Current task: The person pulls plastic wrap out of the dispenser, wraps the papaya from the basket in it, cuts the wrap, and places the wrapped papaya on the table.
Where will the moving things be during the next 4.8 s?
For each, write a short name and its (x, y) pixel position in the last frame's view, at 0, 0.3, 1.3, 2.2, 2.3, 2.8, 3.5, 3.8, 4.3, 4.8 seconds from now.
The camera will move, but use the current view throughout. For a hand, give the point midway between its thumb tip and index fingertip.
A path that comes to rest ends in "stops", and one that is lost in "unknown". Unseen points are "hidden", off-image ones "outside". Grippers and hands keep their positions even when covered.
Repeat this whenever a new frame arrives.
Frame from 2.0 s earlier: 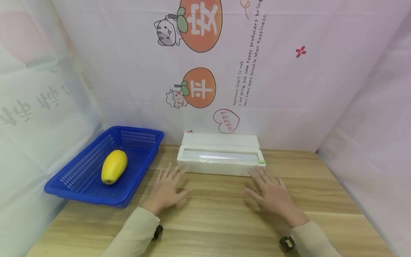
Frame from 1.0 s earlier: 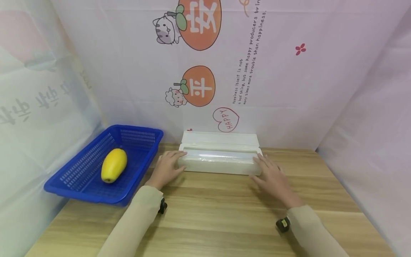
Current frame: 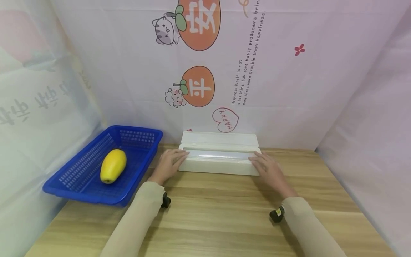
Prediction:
clear plastic wrap: (220, 158) (220, 157) (220, 153) (221, 151) (221, 150) (221, 147) (222, 144) (223, 143) (224, 140) (224, 137)
left hand: (191, 155) (191, 153) (190, 148) (190, 141) (189, 140) (189, 137) (188, 131) (188, 129) (187, 125) (187, 120)
right hand: (255, 160) (256, 159) (259, 152) (262, 147) (263, 146) (265, 142) (268, 137) (270, 135) (273, 133) (275, 128)

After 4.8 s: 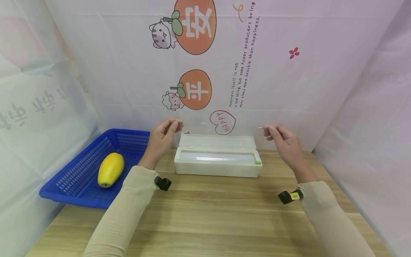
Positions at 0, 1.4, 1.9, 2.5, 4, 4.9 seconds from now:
clear plastic wrap: (220, 139) (221, 130) (222, 126) (223, 124) (223, 144) (221, 165)
left hand: (184, 123) (181, 105) (179, 99) (177, 96) (176, 131) (181, 159)
right hand: (271, 129) (277, 110) (280, 105) (283, 101) (286, 136) (278, 157)

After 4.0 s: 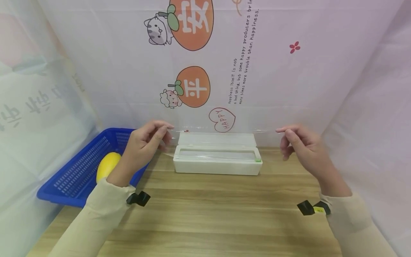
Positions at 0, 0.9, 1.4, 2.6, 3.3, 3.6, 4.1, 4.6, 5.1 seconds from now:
clear plastic wrap: (222, 143) (220, 164) (220, 181) (220, 197) (218, 203) stops
left hand: (173, 130) (178, 159) (181, 177) (181, 225) (181, 237) (180, 239) (182, 239) (182, 231) (178, 210)
right hand: (286, 134) (278, 156) (274, 176) (270, 226) (264, 241) (262, 235) (258, 228) (258, 219) (257, 217)

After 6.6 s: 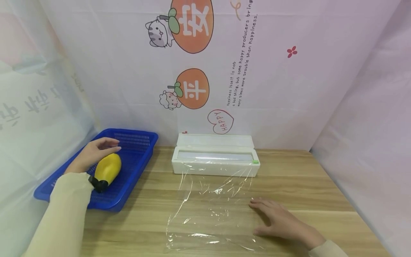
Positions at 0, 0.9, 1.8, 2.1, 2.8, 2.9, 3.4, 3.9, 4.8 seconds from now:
yellow papaya: (108, 169) (108, 169) (108, 156) (113, 148) (154, 151) (160, 155) (191, 179) (212, 200) (216, 210)
left hand: (122, 146) (110, 161) (110, 148) (116, 138) (159, 143) (166, 147) (198, 173) (220, 197) (224, 206)

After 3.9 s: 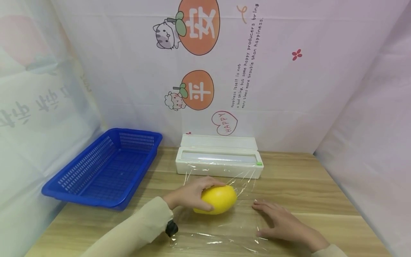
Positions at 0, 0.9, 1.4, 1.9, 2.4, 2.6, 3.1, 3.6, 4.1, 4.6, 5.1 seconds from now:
yellow papaya: (216, 200) (220, 210) (220, 208) stops
clear plastic wrap: (218, 216) (218, 216) (218, 216) (218, 216) (218, 216) (218, 216) (218, 216) (218, 216) (220, 208) (221, 202) (223, 197)
left hand: (224, 197) (228, 207) (228, 205) (227, 204) (227, 202) (224, 198) (201, 211) (188, 247) (186, 246) (187, 233) (192, 216)
right hand: (258, 219) (258, 219) (258, 219) (258, 219) (260, 217) (262, 213) (260, 229) (262, 249) (263, 249) (262, 242) (265, 221)

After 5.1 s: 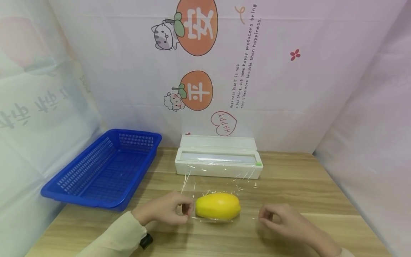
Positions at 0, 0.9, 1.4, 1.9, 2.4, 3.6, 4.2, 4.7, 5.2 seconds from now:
yellow papaya: (218, 206) (217, 205) (217, 203) (218, 199) (217, 194) (217, 194) (219, 198) (217, 196) (217, 193)
clear plastic wrap: (220, 198) (219, 196) (218, 195) (218, 192) (217, 189) (218, 187) (219, 190) (218, 189) (218, 186)
left hand: (191, 217) (198, 197) (201, 193) (202, 190) (204, 187) (211, 195) (213, 197) (213, 196) (211, 192)
right hand: (264, 222) (257, 204) (246, 197) (244, 192) (245, 190) (232, 193) (236, 195) (232, 197) (230, 194)

